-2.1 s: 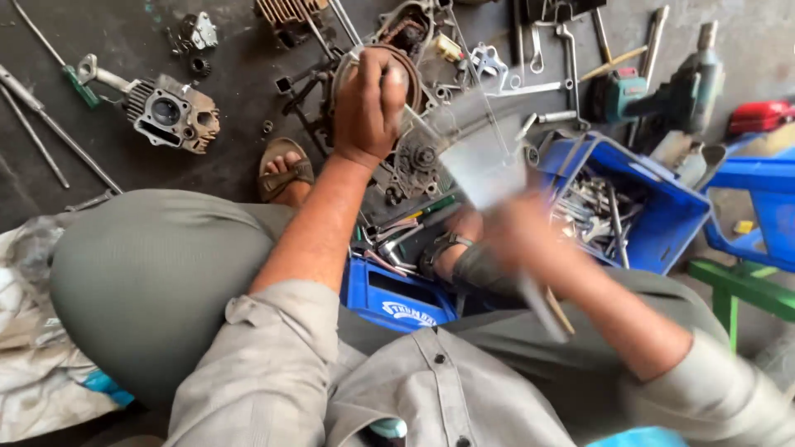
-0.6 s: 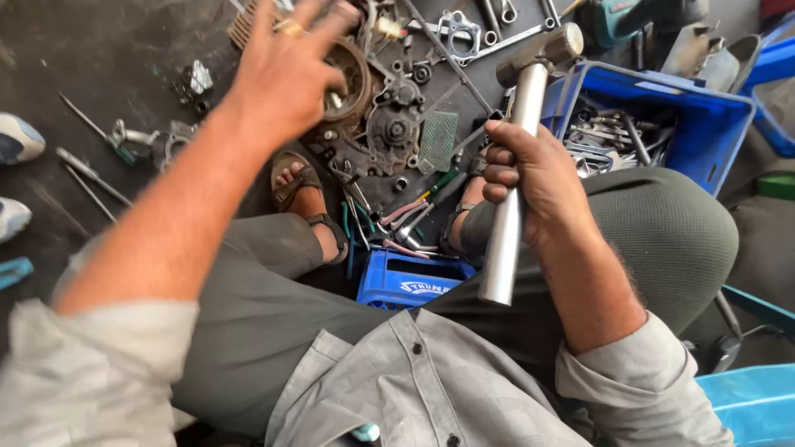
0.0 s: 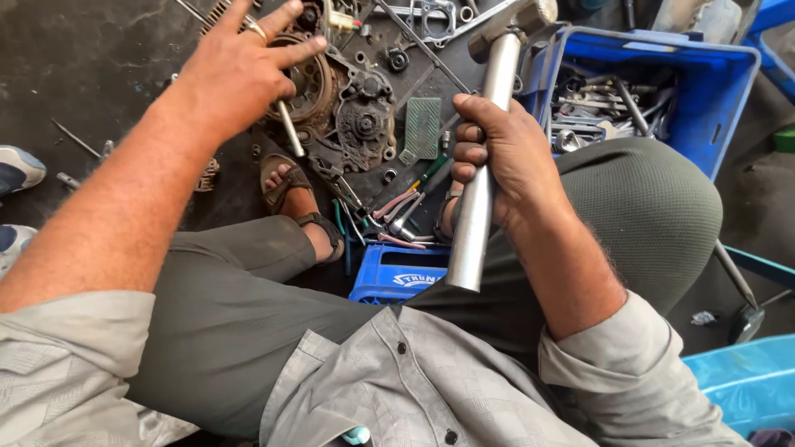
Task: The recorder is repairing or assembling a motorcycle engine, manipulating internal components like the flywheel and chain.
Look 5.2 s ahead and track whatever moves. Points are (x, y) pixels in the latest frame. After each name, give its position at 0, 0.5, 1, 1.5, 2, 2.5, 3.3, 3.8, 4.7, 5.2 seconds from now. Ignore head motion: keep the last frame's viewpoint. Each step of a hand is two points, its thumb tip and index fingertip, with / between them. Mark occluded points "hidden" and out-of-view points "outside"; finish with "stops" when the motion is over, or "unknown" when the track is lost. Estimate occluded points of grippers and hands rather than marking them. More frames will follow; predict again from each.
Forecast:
steel-handled hammer: (493, 112) (487, 118) (480, 116) (479, 122) (472, 122) stops
T-handle flywheel puller: (273, 84) (287, 70) (273, 64) (283, 76) (283, 74) (270, 62) (288, 66) (279, 62) (274, 59) (280, 65)
left hand: (269, 89)/(289, 88) (245, 66)/(288, 51) (276, 62)/(231, 8) (279, 119)/(300, 54) (240, 68)/(282, 55) (295, 66)/(194, 26) (266, 71)/(298, 49) (295, 74)/(272, 28) (292, 65)/(277, 23) (283, 69)/(276, 43)
right hand: (463, 96)/(475, 104) (457, 95)/(467, 102) (449, 97)/(463, 105) (449, 96)/(458, 105) (441, 101)/(452, 108) stops

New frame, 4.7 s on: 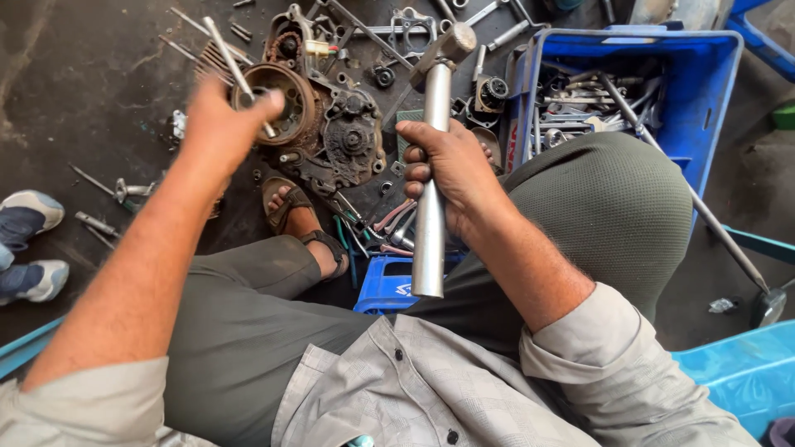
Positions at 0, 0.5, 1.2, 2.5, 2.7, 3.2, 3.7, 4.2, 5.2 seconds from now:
steel-handled hammer: (436, 137) (439, 137) (576, 39) (564, 12) (510, 31) (336, 153) stops
T-handle flywheel puller: (253, 98) (260, 103) (287, 100) (297, 130) (299, 135) (253, 150) (257, 149) (286, 139) (285, 152)
rusty round flywheel: (278, 104) (278, 104) (278, 104) (278, 104) (278, 104) (249, 174) (264, 157) (305, 131) (310, 136)
left hand: (270, 101)/(253, 65) (263, 106)/(255, 82) (284, 65)/(211, 43) (316, 135)/(276, 122) (287, 145)/(302, 121) (223, 122)/(203, 77) (235, 145)/(229, 123) (286, 147)/(289, 143) (294, 135)/(296, 136)
right hand: (401, 126)/(418, 130) (405, 125)/(421, 129) (539, 42)/(549, 40) (575, 35)/(583, 10) (512, 39)/outside (269, 170)/(235, 120) (259, 158)/(220, 128) (283, 174)/(346, 175) (287, 166)/(272, 142)

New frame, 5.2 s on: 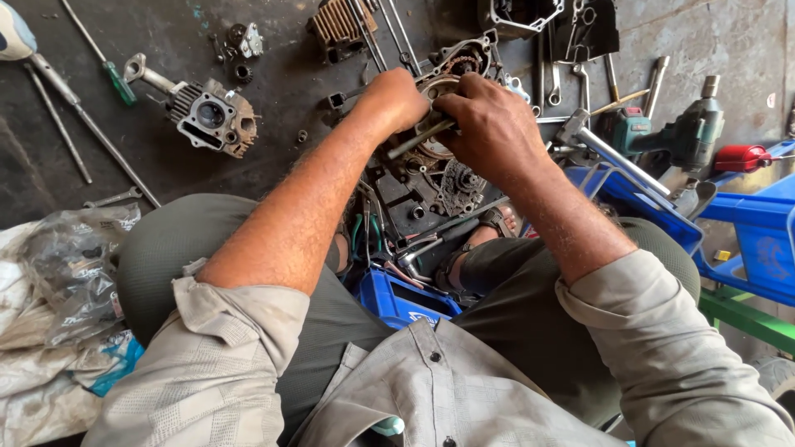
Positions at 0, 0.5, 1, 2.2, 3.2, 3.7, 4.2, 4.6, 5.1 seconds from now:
T-handle flywheel puller: (445, 122) (475, 97) (537, 68) (680, 125) (553, 111) (607, 123) (644, 124) (627, 124) (626, 127)
rusty round flywheel: (441, 118) (455, 95) (488, 90) (604, 175) (565, 225) (585, 228) (584, 190) (558, 187) (553, 188)
left hand: (417, 106)/(409, 107) (440, 79)/(421, 84) (508, 31)/(478, 14) (630, 308)/(649, 95) (653, 325)/(707, 293) (641, 319)/(697, 287) (651, 240)/(679, 157) (600, 186)/(636, 139) (593, 189)/(629, 141)
right hand: (435, 134)/(438, 106) (458, 106)/(460, 71) (519, 43)/(523, 60) (644, 135)/(586, 107) (530, 197)/(508, 181) (573, 151)/(545, 124) (570, 153)/(545, 126) (563, 144)/(528, 130) (569, 142)/(528, 128)

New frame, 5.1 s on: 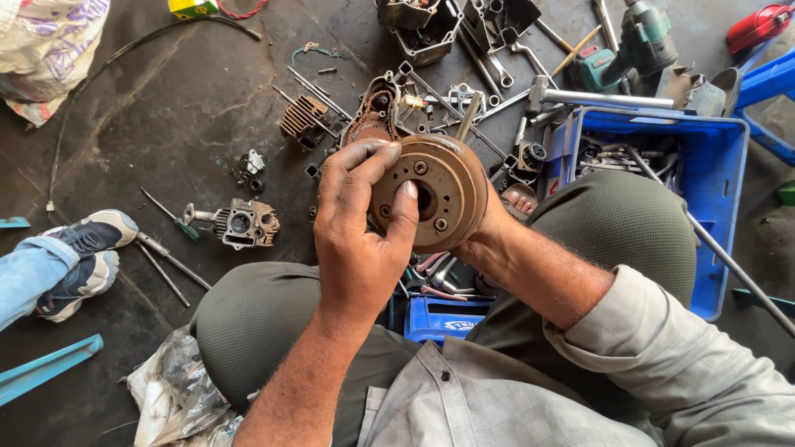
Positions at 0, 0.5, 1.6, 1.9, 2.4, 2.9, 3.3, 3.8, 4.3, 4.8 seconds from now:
T-handle flywheel puller: (468, 119) (467, 117) (471, 151) (482, 142) (427, 151) (398, 192) (489, 238) (485, 224) (483, 238) (490, 246)
rusty round flywheel: (426, 194) (424, 193) (430, 201) (434, 197) (392, 213) (374, 200) (428, 237) (417, 230) (420, 236) (437, 231)
left hand: (408, 189)/(396, 149) (402, 189)/(390, 152) (400, 217)/(378, 169) (389, 223)/(382, 166) (382, 209)/(362, 168) (332, 187)/(360, 147) (430, 239)/(436, 175) (414, 224)/(428, 172) (419, 228)/(435, 177) (440, 225)/(452, 175)
right hand: (428, 152)/(396, 158) (427, 154)/(395, 157) (464, 110)/(447, 158) (473, 108)/(456, 155) (393, 147)/(415, 173) (407, 182)/(406, 162) (510, 203)/(467, 211) (534, 287)/(482, 274) (511, 301)/(501, 263) (581, 314)/(505, 252)

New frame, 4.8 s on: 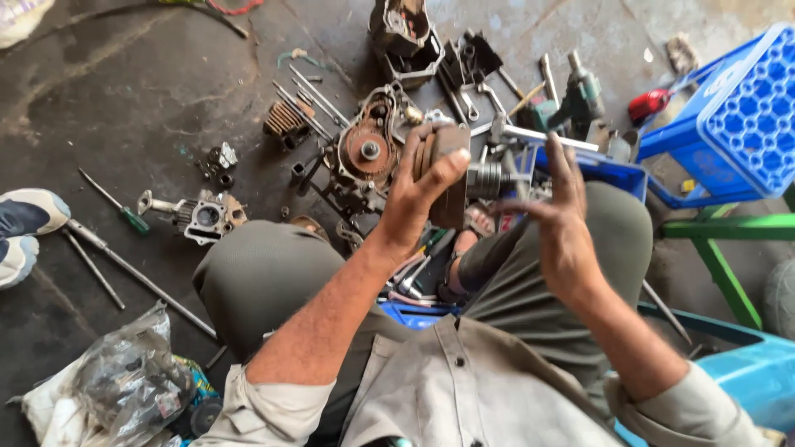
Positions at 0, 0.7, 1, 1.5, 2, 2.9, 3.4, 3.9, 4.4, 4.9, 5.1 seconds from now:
T-handle flywheel puller: (496, 180) (500, 178) (499, 174) (502, 179) (502, 171) (491, 178) (494, 172) (497, 185) (507, 197) (534, 235) (556, 259)
rusty round flywheel: (443, 175) (444, 173) (447, 170) (452, 172) (448, 168) (439, 173) (440, 167) (443, 172) (460, 181) (481, 199) (487, 208)
left hand: (455, 160)/(455, 131) (453, 150)/(455, 125) (452, 148)/(455, 122) (462, 154)/(460, 124) (461, 150)/(458, 123) (451, 155)/(444, 124) (450, 150)/(443, 121) (456, 156)/(453, 124) (473, 177)/(466, 134) (502, 225)/(488, 158) (510, 243)/(501, 170)
right hand: (581, 213)/(500, 197) (636, 136)/(514, 141) (611, 157)/(521, 158) (640, 143)/(527, 144) (619, 180)/(524, 183) (584, 163)/(512, 169) (591, 148)/(508, 172) (501, 207)/(499, 190) (532, 195)/(501, 179) (471, 253)/(453, 232) (481, 253)/(456, 227)

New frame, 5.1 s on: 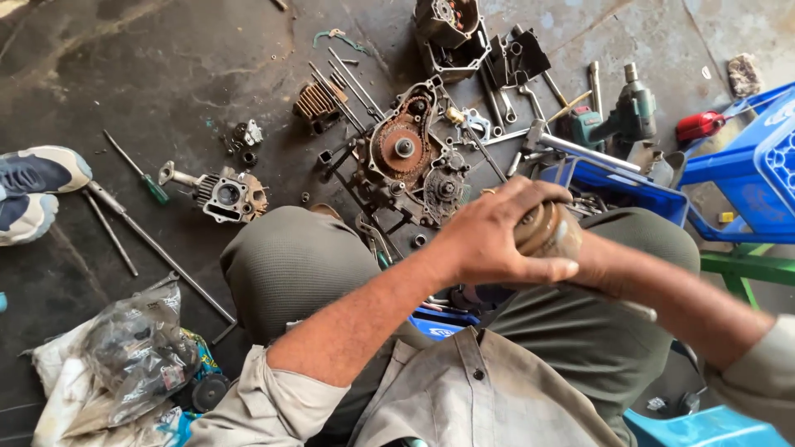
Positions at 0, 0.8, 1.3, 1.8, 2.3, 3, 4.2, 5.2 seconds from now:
T-handle flywheel puller: (602, 292) (565, 278) (577, 308) (556, 238) (548, 218) (529, 211) (535, 214) (537, 223)
rusty round flywheel: (545, 232) (542, 213) (550, 223) (527, 205) (509, 203) (493, 201) (493, 182) (472, 169)
left hand: (567, 272)/(564, 195) (574, 239)/(548, 173) (574, 259)/(562, 184) (558, 212)/(519, 162) (535, 188)/(508, 167) (512, 174)/(489, 164) (488, 141)/(499, 132) (393, 104)/(490, 117)
right hand: (522, 273)/(498, 243) (523, 244)/(529, 203) (512, 261)/(507, 213) (539, 254)/(530, 230) (535, 236)/(541, 195) (505, 225)/(513, 191) (522, 238)/(524, 193) (557, 241)/(519, 200)

